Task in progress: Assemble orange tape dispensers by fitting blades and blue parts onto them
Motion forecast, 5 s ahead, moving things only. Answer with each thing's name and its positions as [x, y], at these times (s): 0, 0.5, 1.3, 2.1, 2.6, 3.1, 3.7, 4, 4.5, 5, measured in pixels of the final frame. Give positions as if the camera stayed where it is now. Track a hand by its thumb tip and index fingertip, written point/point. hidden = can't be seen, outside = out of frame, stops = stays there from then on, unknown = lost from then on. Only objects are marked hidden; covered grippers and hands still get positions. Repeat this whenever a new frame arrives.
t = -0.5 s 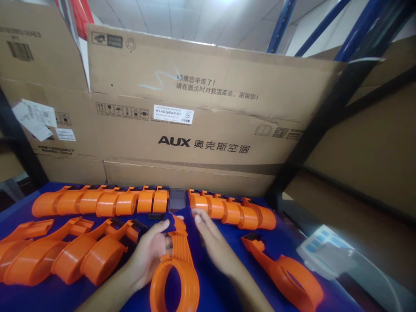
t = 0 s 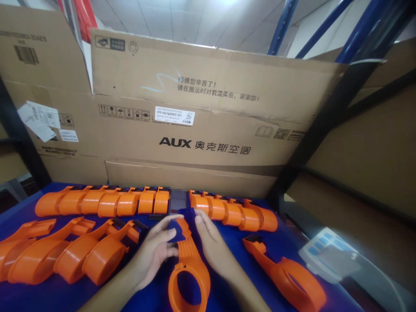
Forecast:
orange tape dispenser: [188, 264] [189, 245] [189, 245] [169, 227] [167, 226] [192, 260] [256, 259] [369, 275] [334, 284] [333, 299]
blue plastic dispenser part: [187, 223] [179, 221] [179, 222] [184, 233] [183, 233] [186, 225] [226, 234] hidden hidden hidden
left hand: [176, 228]/[181, 217] [175, 224]/[169, 209] [176, 227]/[169, 209] [177, 230]/[171, 212] [173, 227]/[169, 211] [179, 231]/[175, 226] [182, 234]/[186, 229] [186, 240]/[191, 238] [187, 242]/[191, 241] [196, 270]/[202, 257]
right hand: [196, 215]/[188, 209] [191, 225]/[189, 213] [190, 225]/[187, 214] [180, 248]/[182, 214] [180, 246]/[184, 209] [200, 225]/[188, 217] [270, 265]/[263, 242] [357, 264]/[364, 276] [335, 273]/[336, 280] [318, 279]/[314, 264]

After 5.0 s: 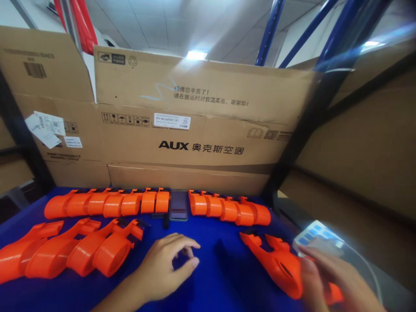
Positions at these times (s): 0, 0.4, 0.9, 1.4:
pair of orange tape dispensers: [38, 252] [38, 252] [46, 254] [102, 252]
left hand: [196, 260]/[202, 248] [86, 239]/[98, 218] [45, 268]/[56, 239] [102, 309]/[120, 243]
right hand: [300, 259]/[297, 247] [223, 238]/[217, 232] [220, 243]/[214, 239] [195, 248]/[188, 246]

